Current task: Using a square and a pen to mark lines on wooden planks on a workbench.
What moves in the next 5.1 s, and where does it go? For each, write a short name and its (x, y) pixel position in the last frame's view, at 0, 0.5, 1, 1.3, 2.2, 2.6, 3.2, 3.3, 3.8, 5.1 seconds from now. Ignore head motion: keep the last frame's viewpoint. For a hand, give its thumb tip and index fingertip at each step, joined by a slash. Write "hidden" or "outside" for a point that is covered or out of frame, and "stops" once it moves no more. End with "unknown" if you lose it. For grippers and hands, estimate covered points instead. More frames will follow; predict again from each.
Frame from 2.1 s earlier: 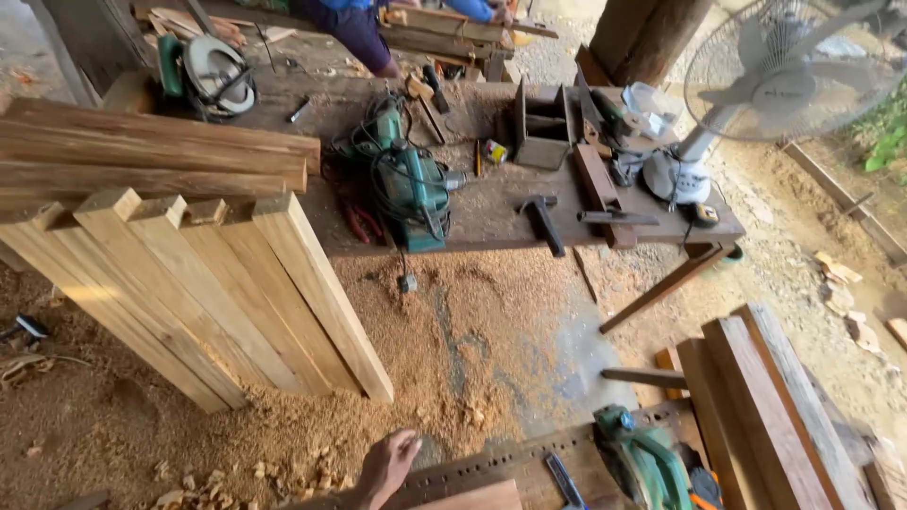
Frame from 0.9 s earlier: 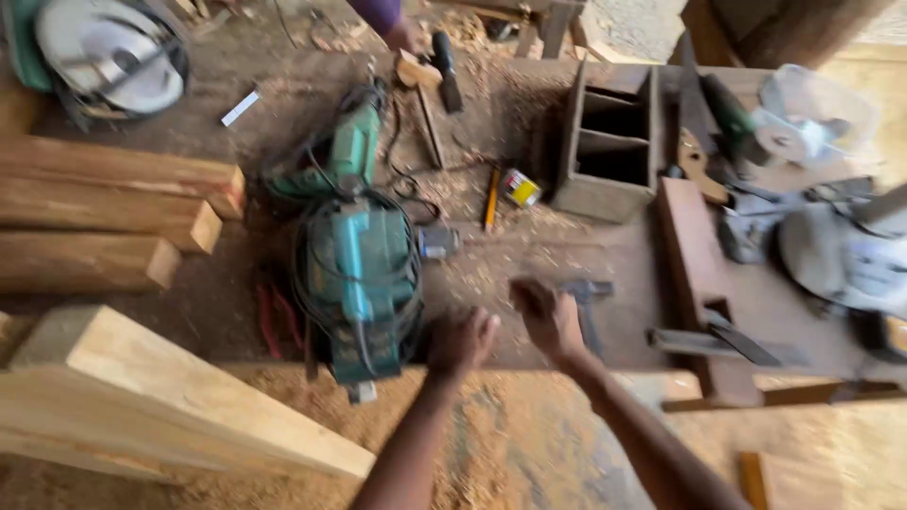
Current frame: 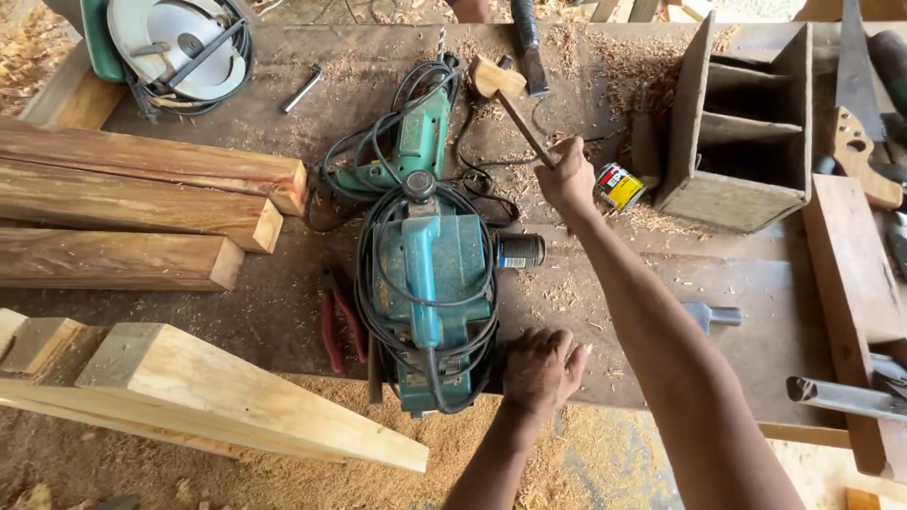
wooden marking gauge: (514, 111) (676, 223) outside outside outside outside outside outside outside outside
left hand: (584, 347)/(561, 350) (603, 384)/(572, 382) outside outside outside outside outside outside outside unknown
right hand: (552, 164)/(561, 147) (639, 370)/(633, 383) outside outside outside outside outside outside outside outside

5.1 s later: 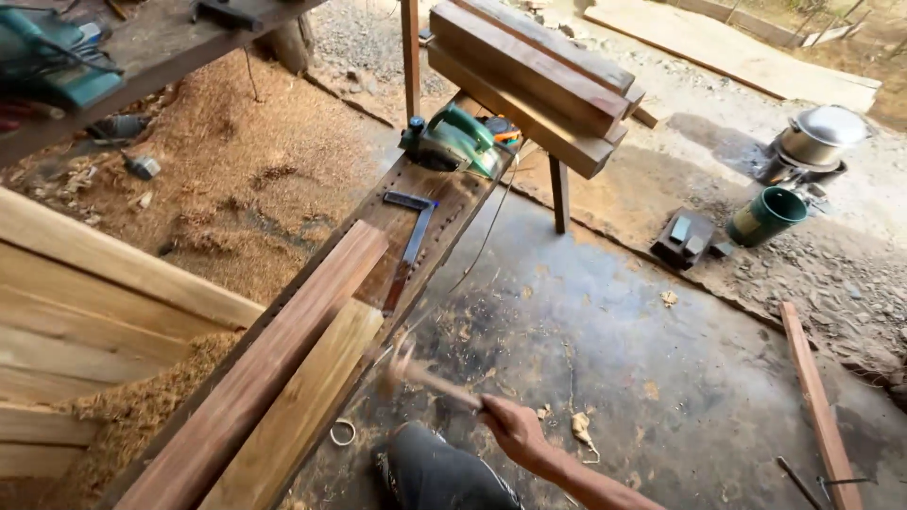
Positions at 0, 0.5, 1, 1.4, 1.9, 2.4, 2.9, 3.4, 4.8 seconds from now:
wooden marking gauge: (428, 380) (498, 175) (450, 226) (458, 264) (331, 456) (424, 482) (466, 476) (459, 489) (463, 468)
right hand: (474, 420)/(472, 399) (506, 244)/(513, 218) (479, 280)/(475, 257) (492, 328)/(494, 303) (431, 501)/(421, 459) (425, 493)/(397, 427) (492, 448)/(484, 397) (481, 445)/(473, 405) (498, 420)/(519, 378)

